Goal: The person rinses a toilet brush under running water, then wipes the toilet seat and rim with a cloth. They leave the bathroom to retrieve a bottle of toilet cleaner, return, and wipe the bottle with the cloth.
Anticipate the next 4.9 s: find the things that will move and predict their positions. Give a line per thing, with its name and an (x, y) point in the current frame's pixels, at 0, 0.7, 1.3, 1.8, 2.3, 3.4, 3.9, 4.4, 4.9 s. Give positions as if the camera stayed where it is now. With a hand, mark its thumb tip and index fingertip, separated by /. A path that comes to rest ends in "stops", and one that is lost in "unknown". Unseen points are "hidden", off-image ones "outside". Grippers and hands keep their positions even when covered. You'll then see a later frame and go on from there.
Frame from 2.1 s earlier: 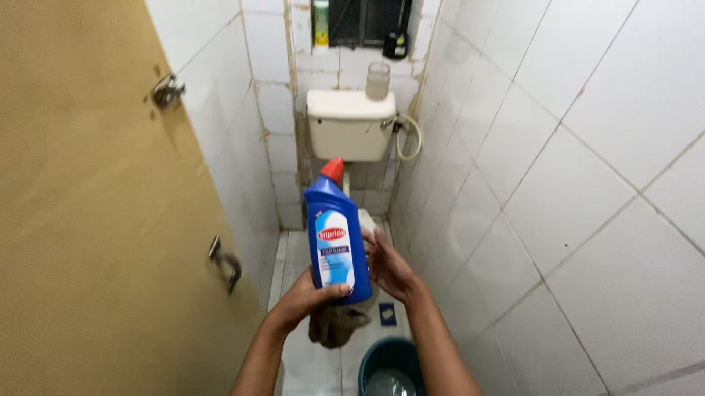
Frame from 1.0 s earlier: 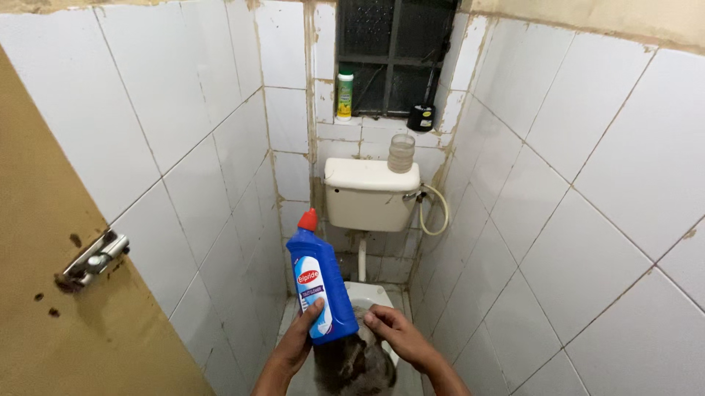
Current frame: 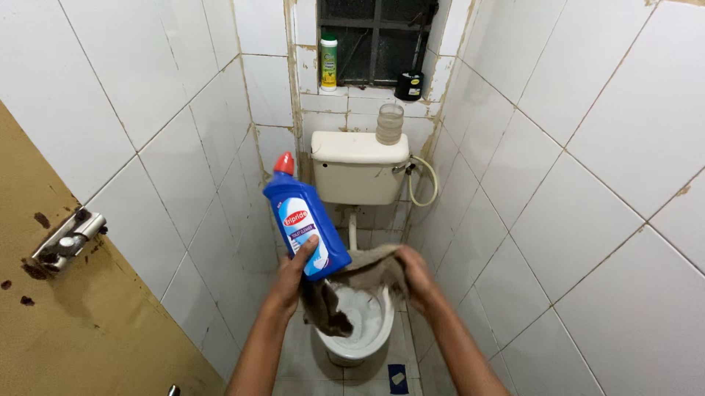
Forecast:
blue toilet cleaner bottle with red cap: (304, 223) (344, 283) (328, 263) (302, 253) (323, 280) (315, 274) (331, 256) (346, 254) (279, 256)
brown-grey cleaning cloth: (358, 280) (387, 269) (360, 319) (350, 303) (363, 327) (369, 325) (373, 291) (382, 314) (465, 319)
left hand: (313, 240)/(318, 240) (328, 304)/(355, 297) (319, 285)/(349, 276) (297, 265)/(326, 251) (314, 287)/(331, 288) (316, 292)/(329, 285) (340, 282)/(340, 264) (356, 287)/(356, 272) (305, 277)/(287, 266)
right hand: (397, 247)/(385, 248) (413, 219)/(400, 222) (386, 270)/(394, 269) (350, 282)/(346, 293) (367, 264)/(360, 279) (381, 263)/(366, 271) (379, 253)/(367, 256) (383, 293)/(388, 277) (501, 282)/(493, 285)

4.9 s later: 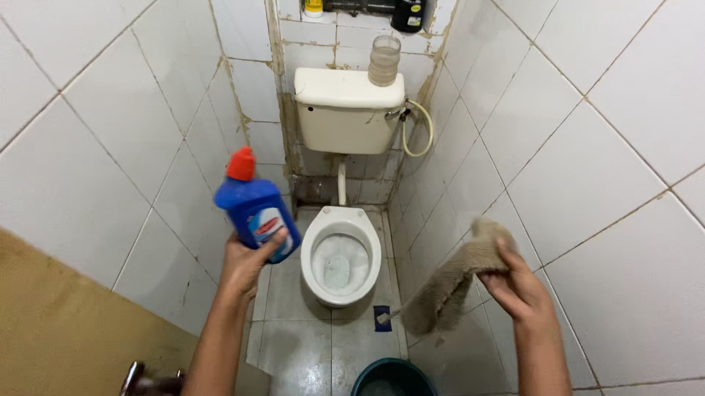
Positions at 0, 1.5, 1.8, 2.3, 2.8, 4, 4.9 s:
blue toilet cleaner bottle with red cap: (257, 212) (368, 225) (376, 219) (365, 172) (368, 212) (355, 203) (354, 203)
brown-grey cleaning cloth: (457, 277) (402, 150) (403, 145) (408, 206) (403, 149) (399, 220) (393, 225)
left hand: (286, 236)/(267, 222) (363, 258)/(368, 230) (389, 253)/(384, 221) (361, 203)/(344, 162) (380, 244)/(362, 192) (366, 233)/(352, 187) (366, 228)/(343, 190)
right hand: (500, 241)/(490, 243) (388, 152)/(403, 129) (395, 142)/(400, 134) (408, 110)/(397, 130) (395, 134)/(401, 141) (438, 110)/(411, 124) (422, 156)/(404, 165)

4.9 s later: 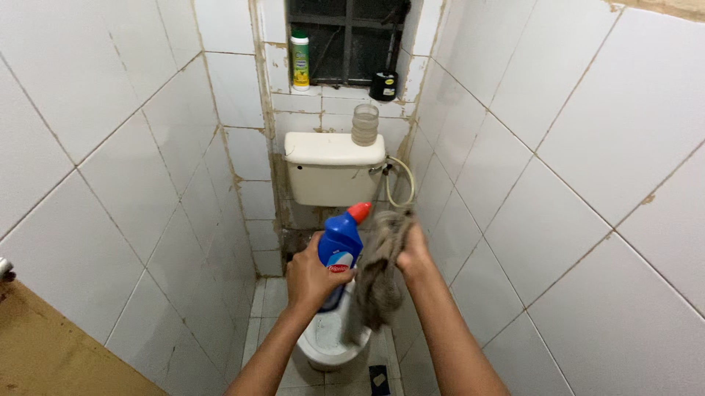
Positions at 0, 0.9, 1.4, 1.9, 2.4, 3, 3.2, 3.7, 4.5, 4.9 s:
blue toilet cleaner bottle with red cap: (339, 250) (343, 270) (317, 230) (311, 229) (311, 223) (318, 253) (326, 271) (328, 281) (289, 237) (270, 216)
brown-grey cleaning cloth: (378, 270) (375, 258) (333, 283) (330, 291) (337, 294) (379, 259) (316, 227) (315, 221) (313, 255) (289, 264)
left hand: (352, 273)/(329, 238) (362, 272)/(349, 237) (327, 225)/(321, 230) (316, 216)/(307, 221) (310, 206)/(306, 209) (300, 241)/(333, 242) (304, 241)/(337, 237) (309, 244)/(340, 241) (292, 241)/(324, 231) (233, 214)/(292, 203)
right hand: (400, 204)/(384, 213) (384, 223)/(370, 231) (334, 270)/(353, 240) (335, 277)/(344, 255) (342, 249)/(342, 250) (407, 222)/(386, 217) (332, 250)/(331, 210) (319, 244)/(313, 214) (301, 223)/(294, 193) (298, 285)/(289, 250)

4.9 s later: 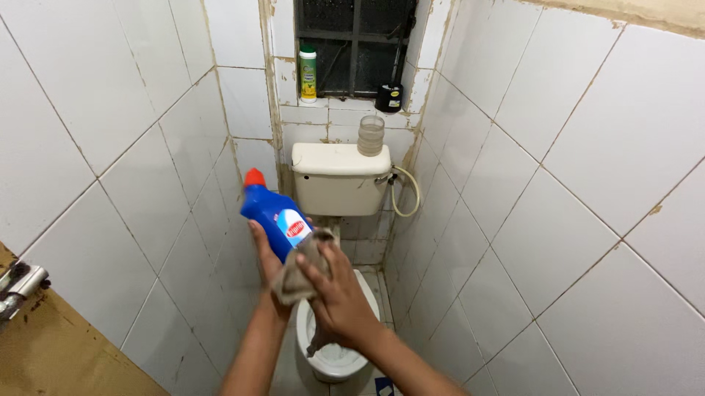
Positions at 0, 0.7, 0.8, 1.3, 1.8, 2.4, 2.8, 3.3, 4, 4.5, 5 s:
blue toilet cleaner bottle with red cap: (281, 225) (303, 225) (288, 199) (295, 210) (313, 233) (296, 253) (338, 308) (335, 300) (335, 298) (327, 277) (343, 238)
brown-grey cleaning cloth: (300, 273) (328, 278) (316, 261) (310, 261) (341, 301) (351, 306) (385, 265) (385, 270) (382, 277) (378, 275) (396, 246)
left hand: (246, 223)/(303, 213) (299, 234)/(323, 224) (289, 229)/(314, 216) (271, 221)/(314, 219) (326, 244)/(335, 237) (266, 230)/(293, 222) (314, 267)/(356, 269) (312, 258)/(354, 259) (322, 253)/(353, 250) (312, 239)/(340, 224) (331, 193)/(360, 184)
right hand: (309, 294)/(301, 258) (311, 216)/(311, 185) (307, 237)/(306, 199) (320, 272)/(312, 237) (341, 207)/(335, 202) (367, 252)/(359, 250) (412, 246)/(382, 246) (410, 242)/(389, 244) (397, 237)/(383, 242) (400, 244)/(386, 246) (409, 238)/(414, 225)

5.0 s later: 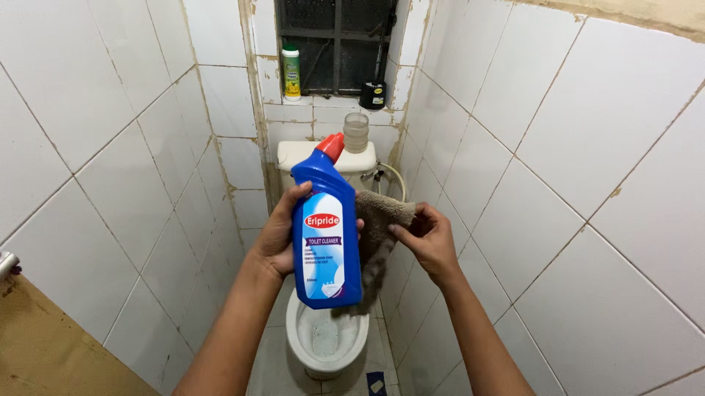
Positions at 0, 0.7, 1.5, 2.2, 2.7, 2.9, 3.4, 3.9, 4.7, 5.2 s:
blue toilet cleaner bottle with red cap: (325, 229) (355, 218) (322, 249) (302, 300) (303, 279) (295, 261) (317, 262) (323, 231) (314, 197) (323, 229)
brown-grey cleaning cloth: (378, 236) (407, 239) (378, 245) (397, 242) (320, 266) (317, 277) (352, 278) (349, 264) (326, 246) (347, 228)
left hand: (311, 185)/(341, 178) (340, 159)/(381, 156) (304, 196)/(348, 188) (286, 263)/(320, 260) (292, 243)/(319, 246) (281, 236)/(310, 238) (301, 230)/(309, 218) (328, 240)/(308, 228) (280, 223)/(326, 225) (306, 237)/(346, 237)
right hand: (391, 229)/(396, 218) (421, 250)/(384, 243) (385, 254)/(377, 253) (429, 211)/(401, 212) (331, 281)/(324, 244) (326, 298)/(316, 260) (340, 266)/(329, 258) (326, 276)/(338, 251) (308, 305)/(303, 257) (330, 249)/(354, 197)

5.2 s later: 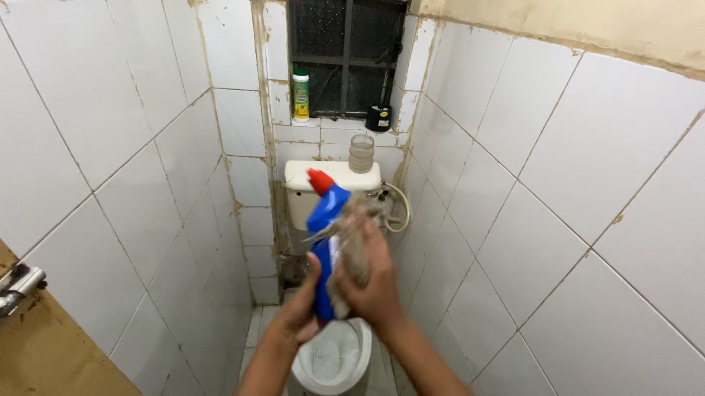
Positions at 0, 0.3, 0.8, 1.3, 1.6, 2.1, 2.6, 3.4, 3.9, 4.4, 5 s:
blue toilet cleaner bottle with red cap: (327, 247) (317, 245) (341, 300) (337, 291) (308, 247) (309, 257) (295, 257) (362, 231) (329, 251) (338, 282) (341, 300)
brown-grey cleaning cloth: (351, 247) (337, 278) (355, 238) (368, 250) (332, 304) (337, 252) (346, 277) (409, 285) (379, 289) (407, 259) (375, 286)
left hand: (310, 255)/(349, 256) (312, 267)/(335, 268) (345, 344)/(345, 311) (339, 308)/(341, 303) (300, 261)/(315, 265) (311, 272)/(323, 265) (309, 264)/(308, 258) (220, 242)/(198, 247) (341, 254)/(353, 249) (349, 300)/(350, 274) (352, 320)/(349, 283)
right hand: (335, 268)/(359, 217) (323, 302)/(327, 256) (332, 248)/(339, 232) (363, 239)/(354, 240) (299, 335)/(331, 286) (328, 250)/(332, 235) (352, 263)/(334, 263) (377, 290)/(420, 260) (366, 291)/(384, 266) (430, 249)/(424, 249) (375, 277)/(388, 270)

